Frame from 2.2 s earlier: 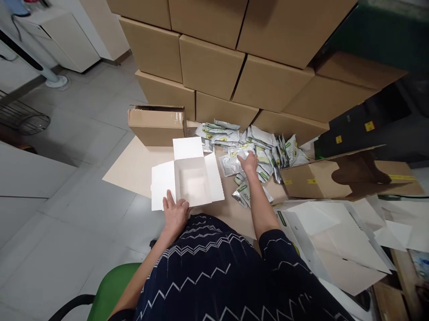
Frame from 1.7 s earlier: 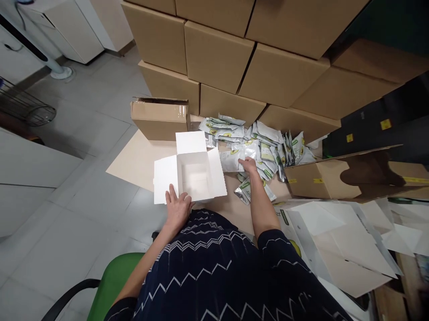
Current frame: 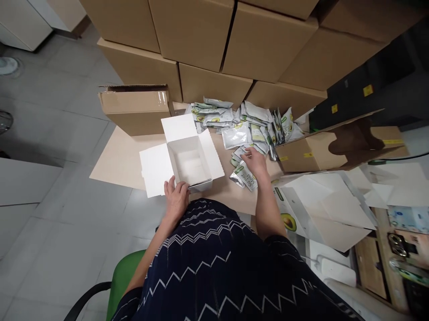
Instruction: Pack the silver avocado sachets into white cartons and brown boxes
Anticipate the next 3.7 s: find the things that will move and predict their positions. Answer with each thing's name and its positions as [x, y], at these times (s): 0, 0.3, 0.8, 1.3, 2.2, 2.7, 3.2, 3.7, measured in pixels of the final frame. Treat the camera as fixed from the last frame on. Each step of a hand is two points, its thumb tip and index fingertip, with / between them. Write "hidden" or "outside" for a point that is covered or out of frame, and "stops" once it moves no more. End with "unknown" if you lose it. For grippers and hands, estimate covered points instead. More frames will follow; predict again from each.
silver avocado sachet: [247, 176] [247, 173] [250, 143] [186, 160] [189, 177] [195, 181] [199, 181] [199, 181]
left hand: [187, 190]/[190, 186] [187, 189]/[190, 186] [187, 190]/[190, 187] [188, 190]/[191, 187] [188, 190]/[190, 186] [187, 188]/[186, 174] [188, 188]/[189, 181] [187, 189]/[189, 182]
right hand: [239, 156]/[242, 153] [245, 171]/[259, 161] [253, 146]/[254, 147] [195, 161]/[192, 160] [197, 173]/[193, 174] [194, 182]/[193, 184] [241, 156]/[246, 152] [239, 166]/[247, 166]

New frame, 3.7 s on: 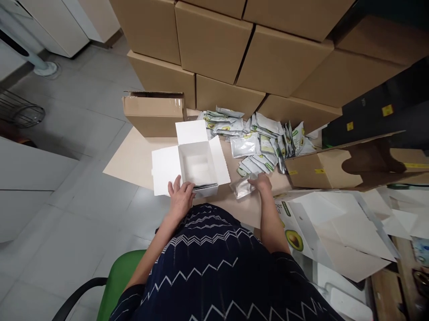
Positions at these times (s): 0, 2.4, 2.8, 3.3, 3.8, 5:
silver avocado sachet: [244, 186] [205, 183] [205, 183] [205, 183] hidden hidden
silver avocado sachet: [245, 145] [243, 145] [239, 146] [202, 153] [193, 181] [200, 183]
right hand: [246, 175]/[254, 176] [246, 148]/[259, 136] [243, 148]/[246, 147] [217, 155]/[210, 153] [196, 181]/[194, 183] [261, 162]/[256, 162]

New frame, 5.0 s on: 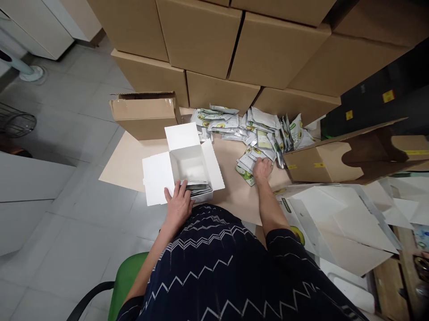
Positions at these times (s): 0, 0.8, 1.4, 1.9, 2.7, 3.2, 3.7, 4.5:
silver avocado sachet: [247, 172] [189, 157] [187, 176] [195, 188] [197, 181] [197, 181] [197, 181] hidden
silver avocado sachet: hidden hidden hidden [199, 136] [195, 135] [193, 129] [226, 132] [187, 179]
right hand: [258, 160]/[254, 160] [201, 154]/[195, 151] [186, 188]/[182, 180] [194, 186]/[187, 187] [196, 137]/[194, 133] [193, 137]/[189, 136] [241, 129]/[232, 130] [191, 180]/[186, 178]

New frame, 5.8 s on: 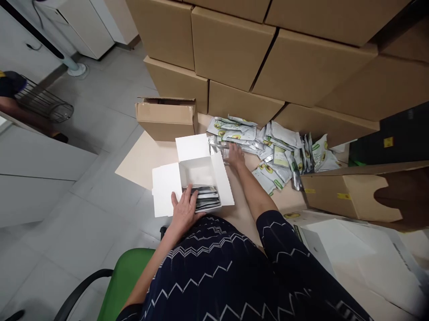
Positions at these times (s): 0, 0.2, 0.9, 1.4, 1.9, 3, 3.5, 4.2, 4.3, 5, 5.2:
silver avocado sachet: [225, 153] [224, 154] [252, 144] [194, 180] [193, 180] [201, 185] [201, 185] [201, 185] hidden hidden hidden
silver avocado sachet: [213, 144] [213, 144] [213, 144] [213, 144] [213, 144] [215, 145] [224, 158] [194, 172] [193, 175] [196, 179] [197, 178]
right hand: [224, 159]/[230, 144] [224, 162]/[226, 143] [255, 150]/[249, 142] [201, 181]/[198, 178] [200, 183]/[195, 183] [216, 153]/[216, 148] [232, 163]/[230, 161] [194, 167]/[197, 167] [189, 173]/[194, 173] [186, 178]/[191, 183] [184, 175]/[190, 179]

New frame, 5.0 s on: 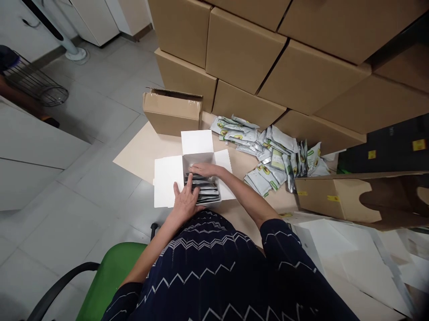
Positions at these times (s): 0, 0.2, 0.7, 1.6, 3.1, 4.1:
silver avocado sachet: [240, 136] [240, 136] [236, 136] [258, 129] [200, 171] [204, 171]
left hand: [203, 204]/[198, 189] [203, 204]/[198, 190] [203, 204]/[198, 190] [202, 204]/[198, 190] [199, 178]/[197, 167] [202, 181]/[199, 169]
right hand: [188, 170]/[193, 176] [187, 167]/[192, 172] [236, 133]/[235, 134] [283, 124]/[287, 112] [198, 172]/[196, 175] [249, 133]/[247, 133]

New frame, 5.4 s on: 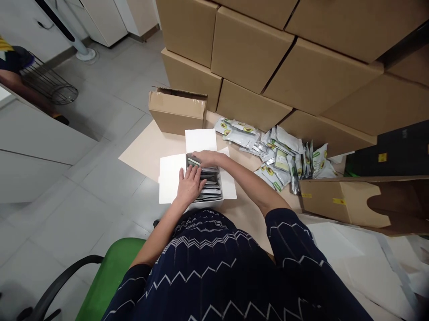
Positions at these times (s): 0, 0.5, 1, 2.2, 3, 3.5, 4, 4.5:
silver avocado sachet: [196, 161] [196, 163] [202, 167] [207, 167] hidden hidden hidden hidden
silver avocado sachet: [241, 138] [241, 138] [241, 138] [246, 128] [197, 160] [200, 162] [206, 162] [206, 162]
right hand: [200, 166]/[193, 159] [202, 167]/[197, 168] [201, 166]/[195, 166] [256, 129]/[250, 127] [202, 163]/[198, 163] [199, 165]/[201, 168] [231, 132]/[228, 131] [253, 130]/[250, 130]

